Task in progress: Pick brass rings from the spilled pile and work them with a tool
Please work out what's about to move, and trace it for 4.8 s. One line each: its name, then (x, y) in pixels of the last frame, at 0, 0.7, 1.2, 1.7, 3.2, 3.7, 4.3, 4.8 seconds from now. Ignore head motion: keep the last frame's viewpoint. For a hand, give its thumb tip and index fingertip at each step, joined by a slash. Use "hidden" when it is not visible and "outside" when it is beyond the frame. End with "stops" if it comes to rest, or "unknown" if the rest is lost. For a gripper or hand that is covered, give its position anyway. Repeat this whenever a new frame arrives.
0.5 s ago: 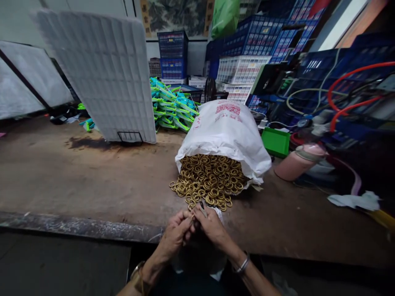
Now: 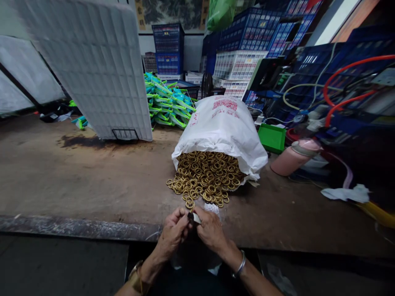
small knife with white handle: (195, 218) (195, 217) (200, 209) (194, 197) (197, 214) (194, 216) (191, 203) (194, 201)
brass ring: (188, 218) (188, 217) (197, 224) (176, 231) hidden hidden (172, 237) (172, 230)
brass ring: (189, 204) (189, 204) (189, 204) (189, 204) (190, 214) (187, 217) (176, 226) (174, 225)
left hand: (189, 214)/(187, 220) (192, 216)/(189, 224) (195, 224)/(192, 233) (181, 213)/(184, 213) (188, 212)/(186, 218) (190, 217)/(187, 226) (177, 216)/(179, 219) (179, 210)/(177, 214)
right hand: (201, 223)/(192, 219) (203, 222)/(192, 216) (208, 213)/(200, 210) (201, 198)/(196, 195) (196, 216)/(192, 217) (201, 221)/(192, 215) (191, 204)/(191, 201) (195, 202)/(191, 202)

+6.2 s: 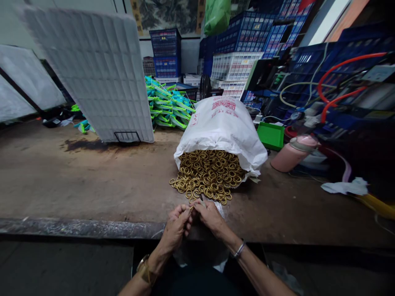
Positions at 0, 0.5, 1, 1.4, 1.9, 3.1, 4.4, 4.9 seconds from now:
small knife with white handle: (203, 202) (194, 213) (194, 212) (202, 203) (195, 198) (203, 201) (205, 200) (195, 200)
brass ring: (191, 210) (188, 213) (189, 212) (190, 213) (178, 223) hidden hidden hidden
brass ring: hidden hidden hidden hidden hidden (192, 205) (201, 254) hidden
left hand: (191, 209)/(189, 214) (191, 209)/(188, 214) (190, 210)/(189, 214) (188, 214)/(186, 218) (181, 210)/(183, 210) (193, 209)/(194, 214) (202, 256)/(198, 262) unknown
right hand: (195, 205)/(192, 210) (199, 217)/(193, 213) (199, 218)/(192, 216) (208, 207)/(202, 204) (198, 201)/(196, 199) (194, 203)/(196, 211) (208, 204)/(204, 202) (199, 204)/(196, 200)

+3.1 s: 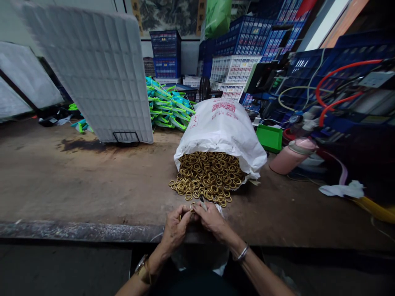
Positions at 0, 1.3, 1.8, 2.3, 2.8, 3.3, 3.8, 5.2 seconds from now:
small knife with white handle: (203, 204) (205, 203) (195, 203) (208, 208) (206, 217) (203, 221) (200, 229) (185, 190)
brass ring: (192, 208) (201, 259) hidden hidden hidden hidden hidden hidden
brass ring: hidden (193, 206) (196, 210) (199, 215) (196, 230) (193, 230) (193, 225) hidden
left hand: (194, 212)/(195, 217) (203, 260)/(199, 266) unknown
right hand: (194, 205)/(196, 214) (208, 206)/(203, 205) (199, 206)/(196, 202) (201, 214)/(202, 213) (198, 230)/(197, 226) (193, 224)/(195, 232) (200, 231)/(196, 235) (189, 192)/(188, 184)

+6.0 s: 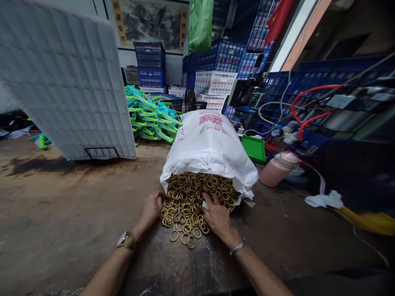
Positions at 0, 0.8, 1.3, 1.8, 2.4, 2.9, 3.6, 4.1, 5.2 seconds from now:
small knife with white handle: (205, 205) (209, 224) (219, 222) (231, 244) (231, 240) (221, 256) (216, 262) (206, 276) (231, 240)
brass ring: hidden hidden hidden hidden hidden (206, 258) (201, 271) (199, 279) outside
left hand: (162, 198)/(164, 199) (180, 214)/(183, 214) (158, 225)/(161, 224) unknown
right hand: (205, 205)/(204, 193) (214, 226)/(203, 212) (218, 223)/(213, 219) (226, 242)/(227, 248) (224, 237)/(225, 244) (209, 255)/(207, 257) (203, 263)/(205, 277) (212, 286)/(200, 280) (229, 242)/(223, 241)

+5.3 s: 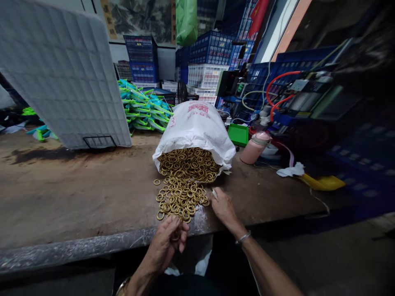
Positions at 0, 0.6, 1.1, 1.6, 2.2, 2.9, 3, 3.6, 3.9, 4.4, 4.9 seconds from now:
small knife with white handle: (214, 193) (207, 189) (202, 204) (194, 206) (189, 210) (182, 213) (181, 213) (158, 185) (153, 182) (150, 184) (181, 206)
brass ring: (175, 235) (175, 233) hidden hidden hidden hidden hidden (137, 245) (128, 244) hidden hidden
brass ring: hidden hidden (197, 208) (184, 211) (182, 212) (173, 213) (172, 213) (138, 240) (128, 239) hidden hidden
brass ring: (157, 182) (157, 182) (157, 182) (157, 182) (157, 182) (157, 182) (157, 182) (157, 182) (159, 189) (165, 202) (172, 221)
left hand: (180, 217)/(184, 228) (179, 216)/(179, 221) (186, 205)/(186, 207) (183, 210)/(184, 216) (181, 209)/(179, 215) (178, 210)/(176, 217) (178, 210)/(175, 217) (142, 218)/(148, 224) (132, 218)/(137, 220) unknown
right hand: (212, 194)/(210, 197) (210, 192)/(209, 190) (200, 204)/(197, 202) (185, 203)/(190, 212) (188, 210)/(185, 213) (189, 215)/(182, 215) (188, 215)/(182, 215) (164, 188)/(162, 185) (157, 184)/(156, 181) (157, 189)/(153, 185) (174, 222)/(172, 217)

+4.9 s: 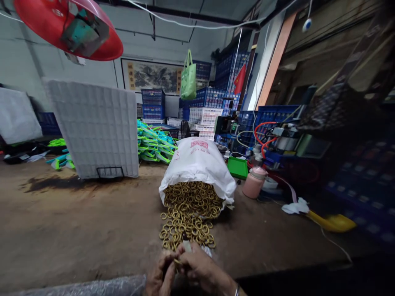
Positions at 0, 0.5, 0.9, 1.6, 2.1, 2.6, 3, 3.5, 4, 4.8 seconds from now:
small knife with white handle: (186, 243) (201, 262) (204, 264) (198, 277) (201, 269) (199, 248) (202, 241) (205, 233) (200, 238) (196, 246)
brass ring: hidden hidden hidden hidden hidden outside (177, 291) hidden hidden hidden
brass ring: hidden hidden hidden hidden hidden outside (179, 286) hidden hidden hidden
brass ring: (177, 261) (186, 270) (191, 274) (190, 274) (197, 286) outside (180, 282) hidden hidden hidden
left hand: (178, 263)/(179, 259) (192, 272)/(193, 281) (192, 274)/(191, 289) (188, 271)/(187, 282) (194, 282)/outside (187, 276)/(188, 276) (186, 257)/(185, 269) (191, 244)/(195, 241) (190, 244)/(193, 250) (189, 240)/(187, 248)
right hand: (180, 262)/(177, 257) (190, 260)/(195, 275) (193, 264)/(197, 278) (201, 284)/(194, 285) (209, 279)/(198, 273) (200, 250)/(199, 248) (203, 242)/(201, 245) (196, 243)/(198, 241) (193, 237)/(197, 246) (198, 247)/(194, 250)

